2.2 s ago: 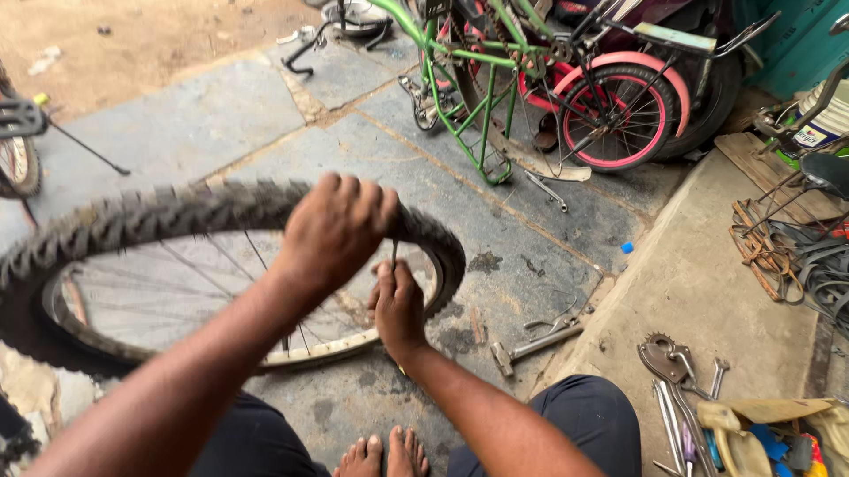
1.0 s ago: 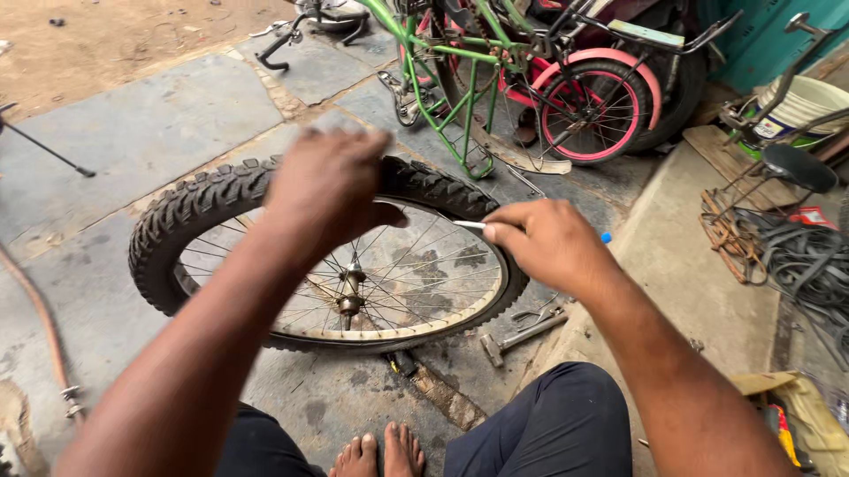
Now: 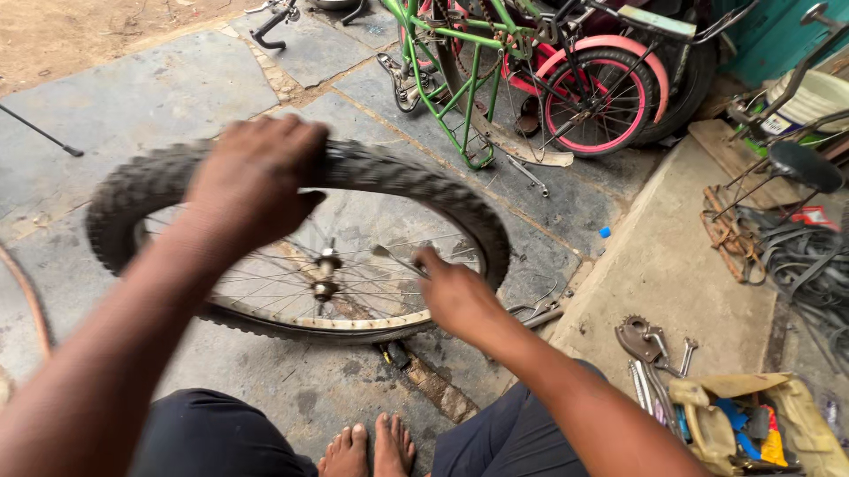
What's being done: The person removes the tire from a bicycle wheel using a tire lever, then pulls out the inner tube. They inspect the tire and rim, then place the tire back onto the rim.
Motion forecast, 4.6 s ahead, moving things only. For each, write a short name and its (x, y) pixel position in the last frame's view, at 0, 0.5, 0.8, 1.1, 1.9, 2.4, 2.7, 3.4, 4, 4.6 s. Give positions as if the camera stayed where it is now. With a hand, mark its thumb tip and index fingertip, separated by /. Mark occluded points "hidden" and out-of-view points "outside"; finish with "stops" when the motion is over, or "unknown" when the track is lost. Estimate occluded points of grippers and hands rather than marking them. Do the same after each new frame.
bicycle wheel with knobby black tire: (308, 249) (268, 256) (255, 255) (252, 255) (232, 252) (225, 250) (220, 254) (352, 229) (389, 216) (390, 216)
metal tire lever: (403, 262) (449, 246) (423, 244) (410, 242) (424, 281) (397, 282) hidden hidden hidden hidden
left hand: (327, 186)/(318, 139) (387, 247)/(364, 212) (380, 231)/(343, 195) (373, 226)/(335, 193) (369, 246)/(363, 206) (364, 233)/(351, 209) (347, 222)/(358, 190) (312, 164)/(310, 143) (290, 159)/(270, 137) (338, 156)/(326, 149)
right hand: (424, 276)/(429, 259) (456, 252)/(453, 242) (423, 248)/(423, 239) (433, 252)/(432, 253) (437, 288)/(435, 281) (399, 282)/(392, 291) (409, 350)/(408, 351) (635, 348)/(661, 325) (447, 152)/(471, 103) (471, 160)/(480, 115)

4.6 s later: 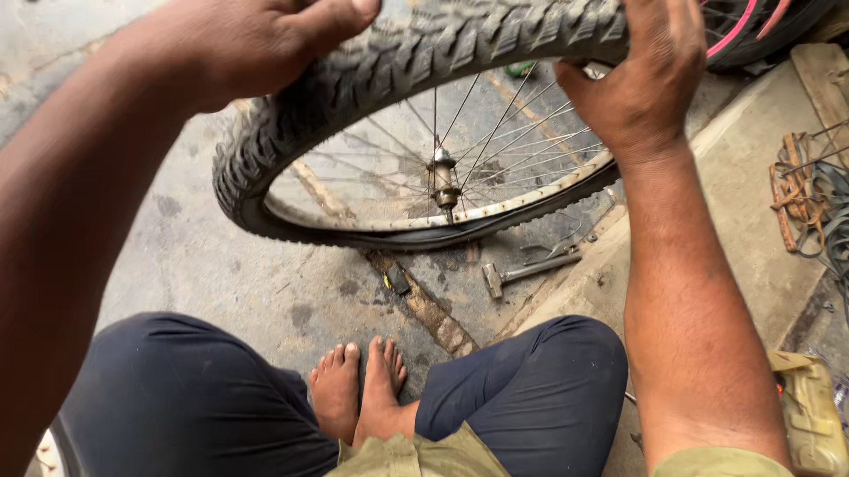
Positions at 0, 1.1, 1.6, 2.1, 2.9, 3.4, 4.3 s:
bicycle wheel with knobby black tire: (438, 133) (421, 122) (421, 130) (421, 123) (418, 124) (415, 112) (433, 125)
black rubber inner tube: hidden hidden hidden hidden (443, 130) (474, 147) (397, 267)
left hand: (379, 27)/(360, 15) outside/(250, 39) outside/(277, 49) outside/(283, 49) outside/(306, 33) outside/(321, 14) outside/(361, 32)
right hand: (562, 63)/outside (590, 78)/(580, 53) (458, 58)/(456, 52) (448, 62)/(443, 60) (448, 143)/(444, 137) (542, 135)/(509, 142) (427, 260)/(445, 285)

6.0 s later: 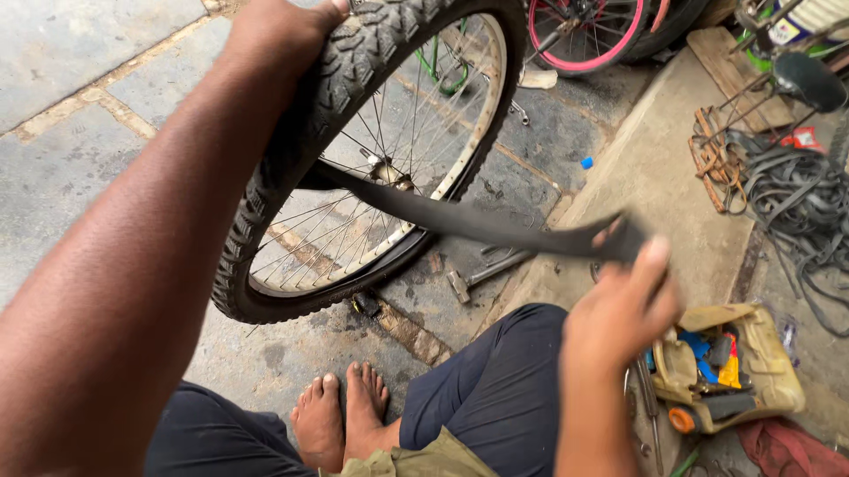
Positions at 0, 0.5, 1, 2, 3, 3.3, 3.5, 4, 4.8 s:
bicycle wheel with knobby black tire: (369, 159) (397, 166) (365, 162) (447, 166) (453, 190) (436, 195) (425, 193) (435, 199) (439, 218)
black rubber inner tube: (511, 235) (457, 187) (444, 167) (499, 181) (515, 239) (498, 245) (495, 243) (499, 251) (506, 263)
left hand: outside/(330, 40) (410, 33)/(394, 58) (270, 92)/(289, 134) (451, 63)/(442, 90) (413, 194)/(421, 172) (400, 259)/(414, 251) (388, 257)/(402, 254) (397, 266)/(400, 287) (398, 280)/(410, 301)
right hand: (629, 247)/(633, 241) (385, 279)/(387, 247) (401, 161)/(399, 131) (503, 174)/(514, 172) (485, 298)/(450, 262) (448, 307)/(422, 255) (443, 294)/(425, 245) (507, 225)/(481, 210) (492, 258)/(461, 248)

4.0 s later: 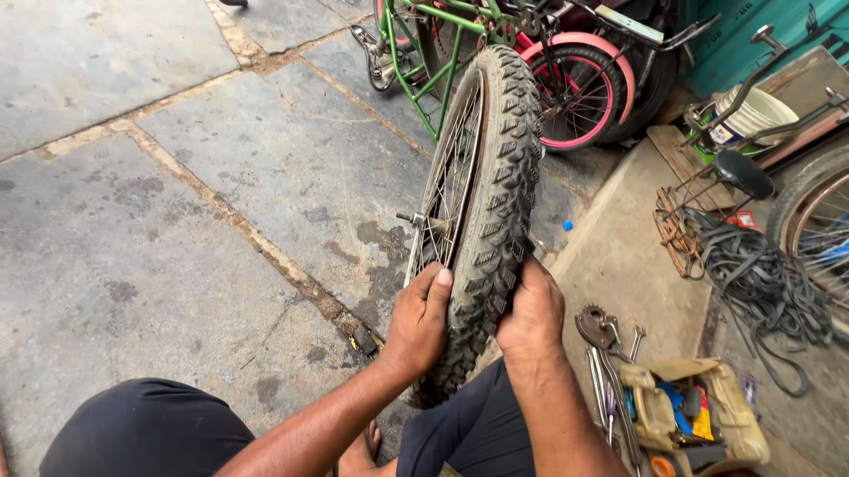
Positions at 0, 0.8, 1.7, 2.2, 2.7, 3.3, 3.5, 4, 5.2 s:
bicycle wheel with knobby black tire: (474, 223) (478, 237) (470, 229) (467, 224) (395, 218) (414, 222) (416, 238) (372, 236) (373, 243)
black rubber inner tube: (527, 264) (529, 276) (521, 299) (518, 308) (472, 268) (491, 281) (476, 295) (508, 301) (469, 299)
left hand: (447, 269)/(440, 291) (445, 281)/(448, 304) (454, 297)/(471, 321) (438, 279)/(450, 316) (357, 257)/(370, 243) (377, 295)/(397, 282) (375, 355)/(399, 352) (367, 359)/(372, 368) (376, 332)/(374, 355)
right hand: (527, 250)/(505, 237) (517, 272)/(491, 264) (520, 292)/(485, 282) (540, 296)/(527, 291) (495, 284)/(455, 283) (479, 298)/(455, 317) (432, 317)/(436, 353) (506, 345)/(497, 335) (461, 347)/(431, 333)

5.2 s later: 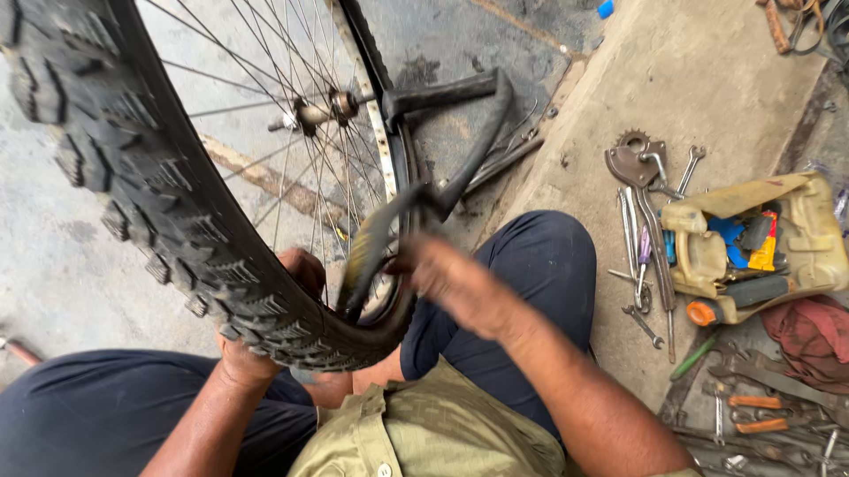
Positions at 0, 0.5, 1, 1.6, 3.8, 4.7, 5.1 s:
bicycle wheel with knobby black tire: (252, 152) (260, 119) (240, 160) (150, 148) (262, 25) outside (272, 0)
black rubber inner tube: (424, 196) (447, 203) (381, 275) (308, 201) hidden outside outside
left hand: (291, 282)/(306, 299) (201, 204)/(239, 167) (233, 264)/(239, 221) (87, 295)/(166, 275) (342, 117)/(375, 115) (409, 73)/(426, 95) (393, 66)/(420, 90)
right hand: (410, 276)/(381, 250) (380, 346)/(373, 292) (86, 7)/(113, 16) (324, 277)/(312, 236) (361, 110)/(352, 58) (433, 67)/(413, 24) (422, 64)/(410, 13)

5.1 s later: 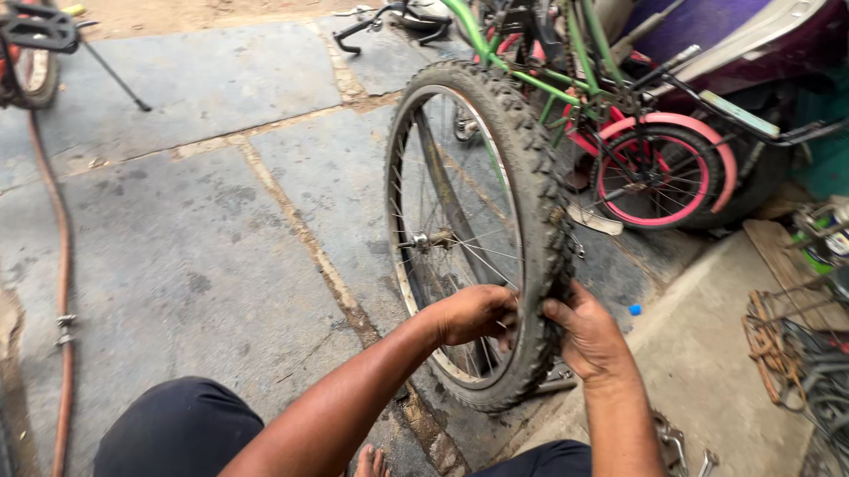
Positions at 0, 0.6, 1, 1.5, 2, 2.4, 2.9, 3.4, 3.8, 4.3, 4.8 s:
bicycle wheel with knobby black tire: (475, 238) (478, 231) (474, 224) (468, 229) (470, 225) (463, 221) (468, 227) (416, 259) (402, 246) (412, 241) (425, 272)
black rubber inner tube: (448, 205) (461, 207) (457, 204) (452, 223) (453, 213) (451, 206) (435, 269) (425, 309) (433, 360) (444, 291) (445, 319)
left hand: (523, 296)/(531, 315) (514, 293)/(525, 302) (515, 291)/(527, 296) (520, 293)/(526, 306) (515, 286)/(518, 309) (476, 268)/(483, 273) (513, 306)/(512, 288) (404, 423)/(404, 417) (344, 333)/(344, 331) (339, 313)/(365, 319) (361, 335)/(375, 324)
right hand: (551, 305)/(543, 277) (545, 300)/(538, 272) (550, 300)/(540, 271) (553, 300)/(541, 273) (547, 297)/(536, 269) (530, 292)/(518, 264) (523, 298)/(482, 287) (609, 445)/(608, 446) (605, 431)/(608, 424) (386, 369)/(379, 339) (403, 411)/(391, 369)

